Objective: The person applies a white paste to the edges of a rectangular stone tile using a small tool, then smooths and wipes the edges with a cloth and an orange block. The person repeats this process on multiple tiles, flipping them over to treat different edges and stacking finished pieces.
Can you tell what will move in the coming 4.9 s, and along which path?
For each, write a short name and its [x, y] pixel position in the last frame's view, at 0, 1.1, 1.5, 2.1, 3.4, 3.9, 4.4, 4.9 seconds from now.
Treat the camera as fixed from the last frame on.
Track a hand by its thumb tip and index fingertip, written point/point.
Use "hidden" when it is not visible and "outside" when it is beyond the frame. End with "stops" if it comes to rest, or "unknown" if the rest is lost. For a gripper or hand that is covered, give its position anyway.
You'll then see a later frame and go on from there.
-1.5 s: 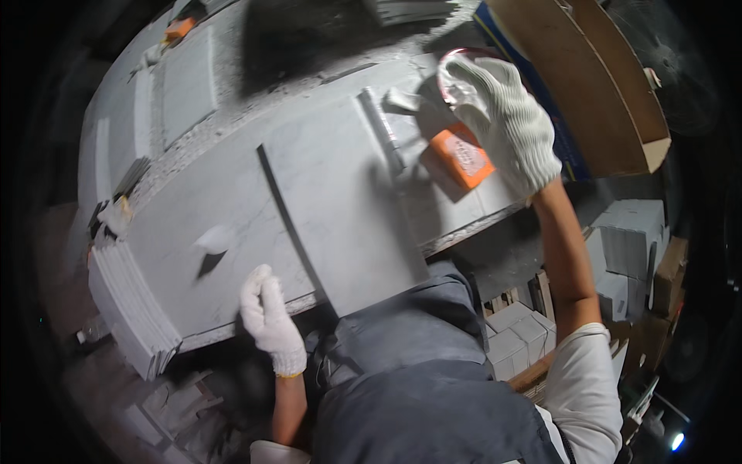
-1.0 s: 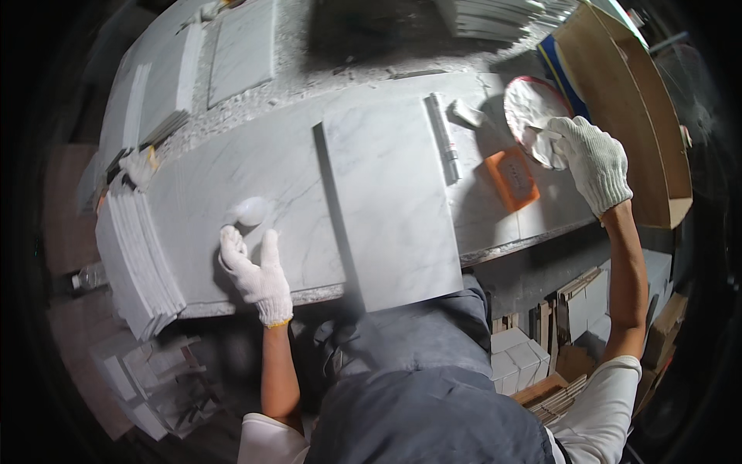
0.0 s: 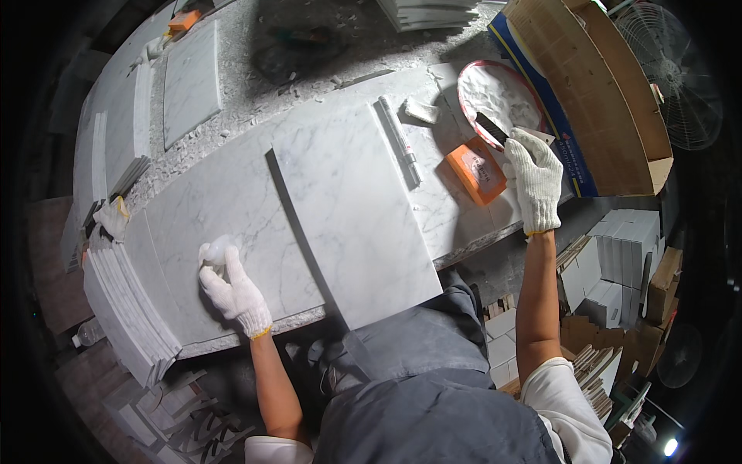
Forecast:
small translucent squeeze bottle: [219, 252] [223, 252] [224, 252] [233, 237] [243, 229] [243, 227] [247, 220] [247, 184]
flat metal scraper blade: [495, 131] [329, 158] [324, 157] [350, 182] [306, 165] [297, 158] [327, 197] [322, 203]
left hand: [228, 249]/[212, 249] [238, 248]/[216, 247] [240, 248]/[218, 247] [251, 231]/[224, 228] [266, 222]/[232, 218] [264, 219]/[231, 217] [263, 216]/[233, 206] [252, 195]/[234, 169]
right hand: [509, 141]/[511, 132] [347, 164]/[354, 149] [345, 166]/[346, 141] [363, 204]/[353, 192] [320, 188]/[312, 174] [317, 174]/[312, 160] [350, 226]/[332, 199] [353, 233]/[331, 203]

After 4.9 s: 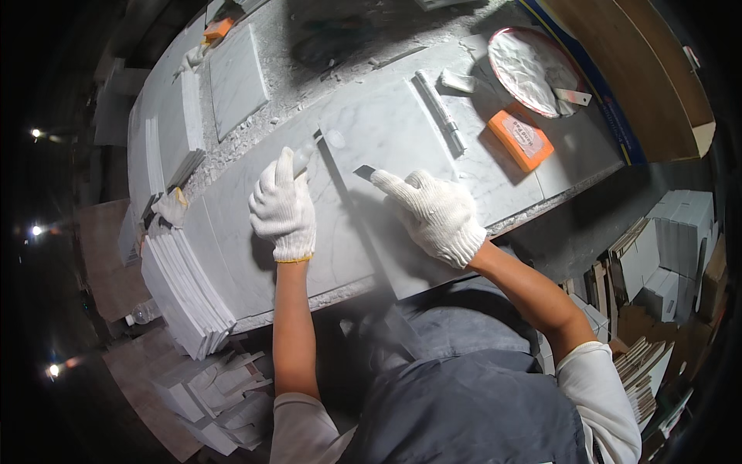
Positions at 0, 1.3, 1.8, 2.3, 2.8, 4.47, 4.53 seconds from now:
small translucent squeeze bottle: [298, 164] [305, 160] [307, 159] [304, 161] [304, 161] [273, 208] [273, 208]
flat metal scraper blade: [369, 175] [366, 177] [367, 176] [367, 176] [367, 174] [519, 84] [519, 84]
left hand: [305, 175]/[285, 152] [297, 178]/[290, 148] [295, 176]/[291, 147] [292, 177]/[289, 148] [292, 179]/[288, 149] [284, 202]/[264, 205] [285, 202]/[265, 205]
right hand: [400, 204]/[377, 175] [401, 207]/[375, 175] [389, 204]/[380, 179] [383, 202]/[380, 182] [386, 202]/[382, 183] [525, 97]/[525, 84] [526, 97]/[527, 85]

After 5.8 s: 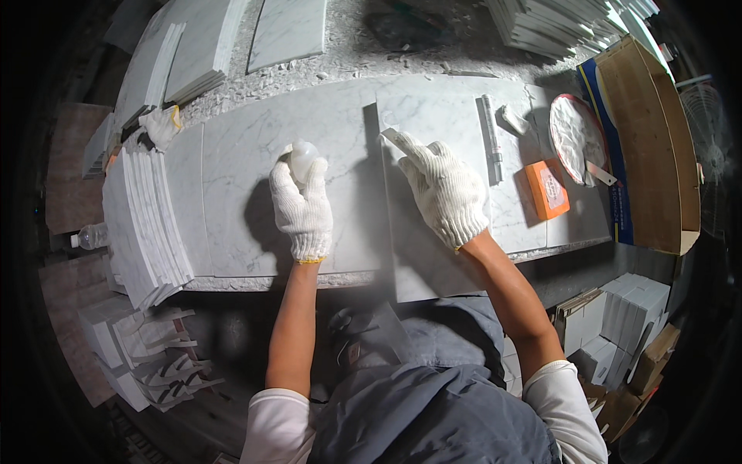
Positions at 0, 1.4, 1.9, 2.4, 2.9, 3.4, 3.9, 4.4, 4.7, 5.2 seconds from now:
small translucent squeeze bottle: [304, 160] [335, 155] [345, 147] [346, 148] [346, 148] [303, 142] [300, 145] [299, 142] [301, 143] [310, 150]
flat metal scraper blade: [388, 137] [407, 190] [406, 189] [406, 188] [405, 188] [420, 187] [424, 179] [573, 201] [638, 218] [699, 239]
left hand: [319, 162]/[291, 152] [335, 164]/[321, 138] [323, 155]/[328, 131] [320, 152]/[329, 132] [320, 152]/[330, 132] [312, 147]/[292, 129] [309, 144]/[278, 134] [312, 143]/[279, 130] [314, 141]/[283, 130] [322, 170]/[284, 146]
right hand: [409, 165]/[403, 135] [420, 223]/[417, 190] [419, 224]/[418, 194] [418, 225]/[418, 190] [418, 225]/[417, 192] [412, 230]/[422, 197] [427, 226]/[437, 183] [656, 249]/[659, 224] [708, 268]/[709, 255] [694, 255]/[691, 251]

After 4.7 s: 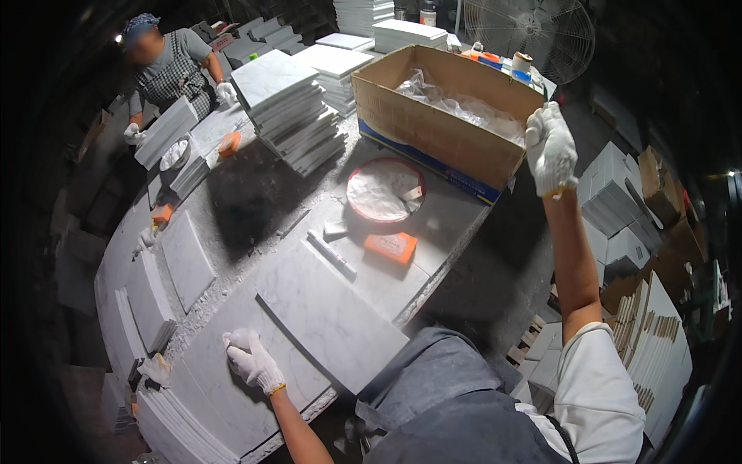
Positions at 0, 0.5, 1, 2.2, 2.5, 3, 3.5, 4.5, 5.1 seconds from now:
flat metal scraper blade: [439, 195] [521, 118] hidden hidden [350, 304] [347, 318] [364, 298] [327, 290] [273, 284]
left hand: [250, 334]/[230, 338] [267, 348]/[236, 347] [275, 348]/[241, 350] [311, 345]/[282, 341] [295, 312]/[265, 302] [282, 303]/[269, 292] [311, 305]/[283, 286] [325, 341]/[305, 331] [323, 350]/[305, 339]
right hand: [556, 115]/[548, 108] [533, 131]/[526, 135] [547, 115]/[536, 104] [444, 211]/[437, 181] [367, 327]/[356, 293] [364, 336]/[352, 309] [373, 315]/[368, 288] [343, 302]/[343, 299] [291, 288]/[277, 279]

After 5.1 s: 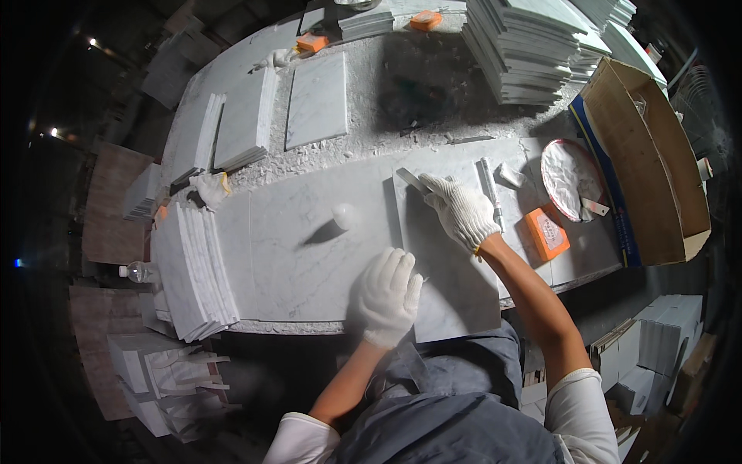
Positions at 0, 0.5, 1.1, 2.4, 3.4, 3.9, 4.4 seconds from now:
flat metal scraper blade: [414, 181] [405, 179] [399, 177] [394, 200] [400, 202] [408, 188] hidden
right hand: [431, 198]/[421, 180] [427, 192]/[411, 176] [429, 192]/[410, 176] [419, 213]/[405, 200] [423, 208]/[405, 194] [423, 198]/[406, 182] [423, 201]/[404, 185]

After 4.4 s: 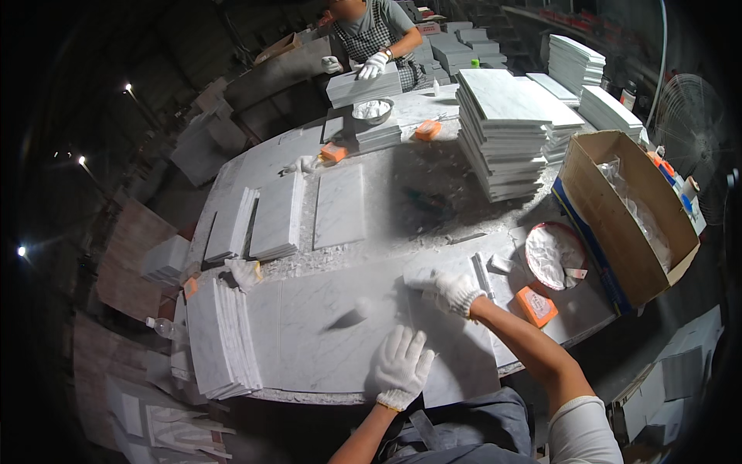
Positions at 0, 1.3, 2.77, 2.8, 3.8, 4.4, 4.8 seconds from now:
flat metal scraper blade: hidden [507, 327] [459, 355] [458, 354] [475, 352] [506, 352] [514, 348]
left hand: [430, 352]/[420, 336] [452, 346]/[442, 314] [471, 353]/[466, 363] [469, 353]/[465, 362] [479, 367]/[479, 371] [448, 371]/[445, 364] [441, 307]/[423, 276]
right hand: [429, 293]/[414, 281] [512, 346]/[513, 324] [470, 382]/[479, 353] [470, 380]/[480, 352] [492, 370]/[489, 356] [516, 373]/[516, 358] [519, 371]/[514, 356]

